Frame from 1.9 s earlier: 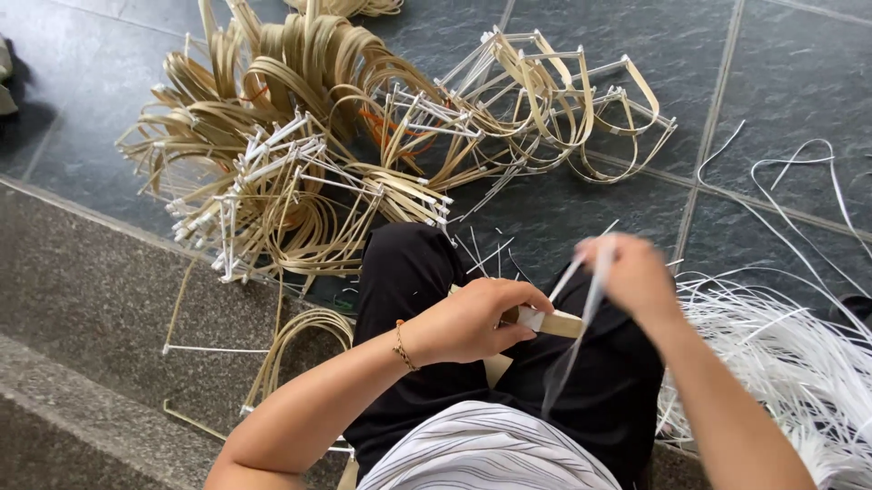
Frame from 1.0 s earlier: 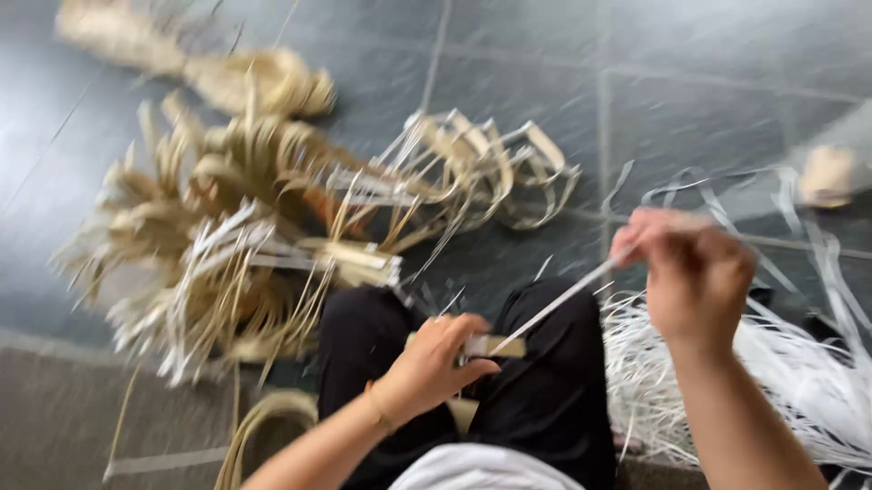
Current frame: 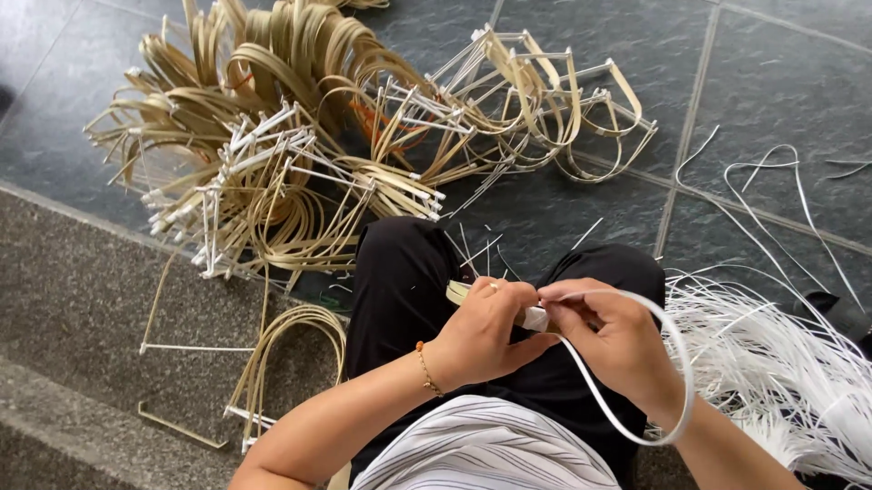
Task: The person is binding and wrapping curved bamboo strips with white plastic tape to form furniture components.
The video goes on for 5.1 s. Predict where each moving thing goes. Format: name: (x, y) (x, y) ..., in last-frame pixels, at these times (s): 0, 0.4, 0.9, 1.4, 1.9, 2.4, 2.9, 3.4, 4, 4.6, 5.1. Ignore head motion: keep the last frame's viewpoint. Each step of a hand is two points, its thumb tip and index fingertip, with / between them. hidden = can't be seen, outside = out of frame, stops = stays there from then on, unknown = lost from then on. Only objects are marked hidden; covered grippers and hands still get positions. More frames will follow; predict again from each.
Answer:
curved bamboo frame with two white crossbars: (534, 318) (537, 319) (535, 319) (536, 304) (550, 306) (534, 316) (558, 272) (565, 309) (583, 314) (614, 311) (522, 250)
white plastic binding strip: (681, 361) (684, 289) (637, 204) (530, 225) (530, 375) (515, 369) (706, 271) (632, 370) (589, 408) (487, 306) (529, 283)
left hand: (551, 344)/(536, 301) (557, 343)/(541, 304) (559, 342)/(538, 303) (552, 308)/(526, 269) (536, 294)/(524, 264) (540, 307)/(542, 305) (578, 314)/(554, 269) (534, 318)/(560, 289) (533, 317)/(568, 292) (493, 284)/(501, 282) (481, 283)/(488, 277)
right hand: (555, 309)/(544, 294) (557, 305)/(551, 294) (558, 302)/(551, 293) (549, 332)/(555, 328) (590, 346)/(588, 329) (532, 341)/(525, 332) (610, 264)/(597, 261) (589, 323)/(598, 291) (577, 371)/(576, 359) (503, 281)/(491, 251) (597, 298)/(589, 294)

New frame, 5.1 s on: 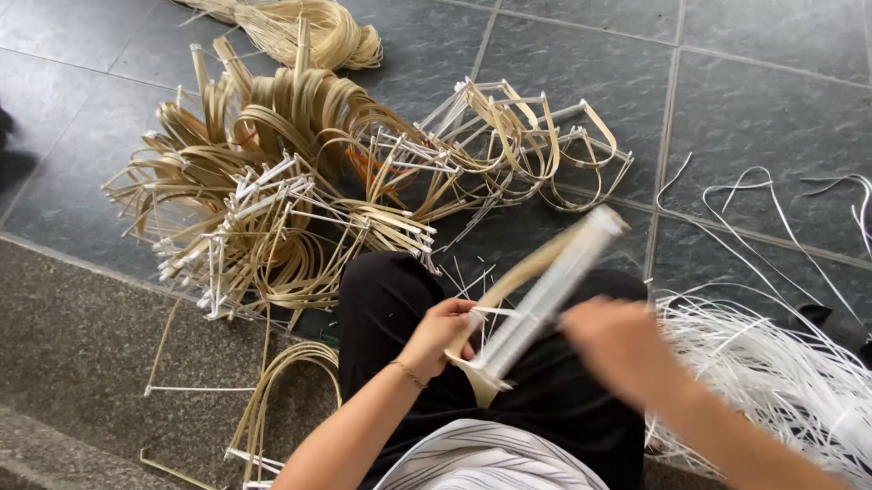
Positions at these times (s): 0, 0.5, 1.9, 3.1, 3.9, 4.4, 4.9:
curved bamboo frame with two white crossbars: (511, 283) (517, 284) (555, 293) (545, 290) (535, 278) (562, 302) (563, 294)
white plastic binding strip: (518, 314) (525, 242) (554, 360) (564, 296) (520, 266) (566, 257) (571, 254)
left hand: (474, 318)/(482, 311) (487, 326)/(494, 316) (515, 344)/(521, 334) (500, 329)/(505, 324) (492, 324)/(496, 322) (504, 337)/(508, 333) (490, 319)/(495, 312)
right hand: (583, 325)/(575, 322) (624, 314)/(612, 302) (518, 364)/(514, 344) (630, 323)/(598, 319) (565, 354)/(564, 340) (648, 265)/(638, 270) (537, 328)/(522, 307)

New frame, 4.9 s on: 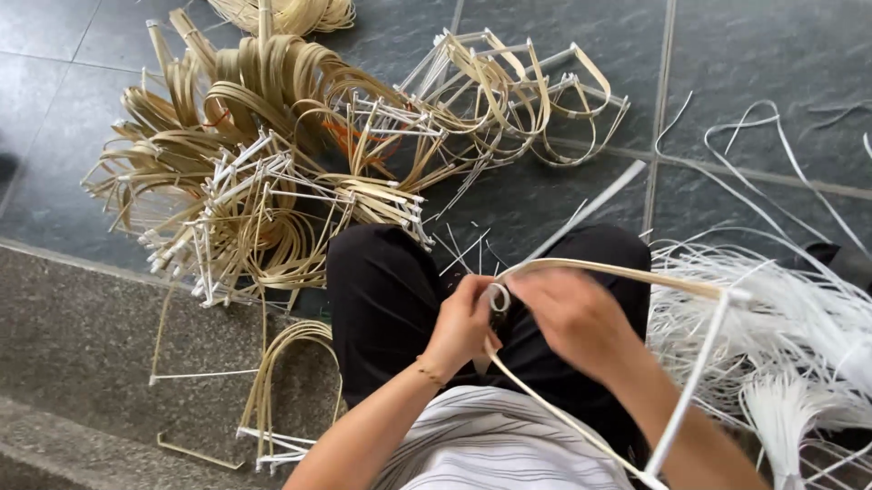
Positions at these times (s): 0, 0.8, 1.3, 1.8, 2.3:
curved bamboo frame with two white crossbars: (565, 264) (569, 266) (529, 251) (566, 253) (544, 258)
white plastic binding strip: (572, 222) (510, 265) (521, 300) (523, 288) (533, 300)
left hand: (490, 294)/(495, 286) (497, 297)/(502, 294) (487, 299)/(495, 292) (509, 309)/(519, 300) (507, 303)/(515, 293)
right hand: (537, 302)/(521, 281) (504, 281)/(502, 269) (566, 315)/(551, 295) (536, 286)/(541, 279) (573, 319)/(562, 315)

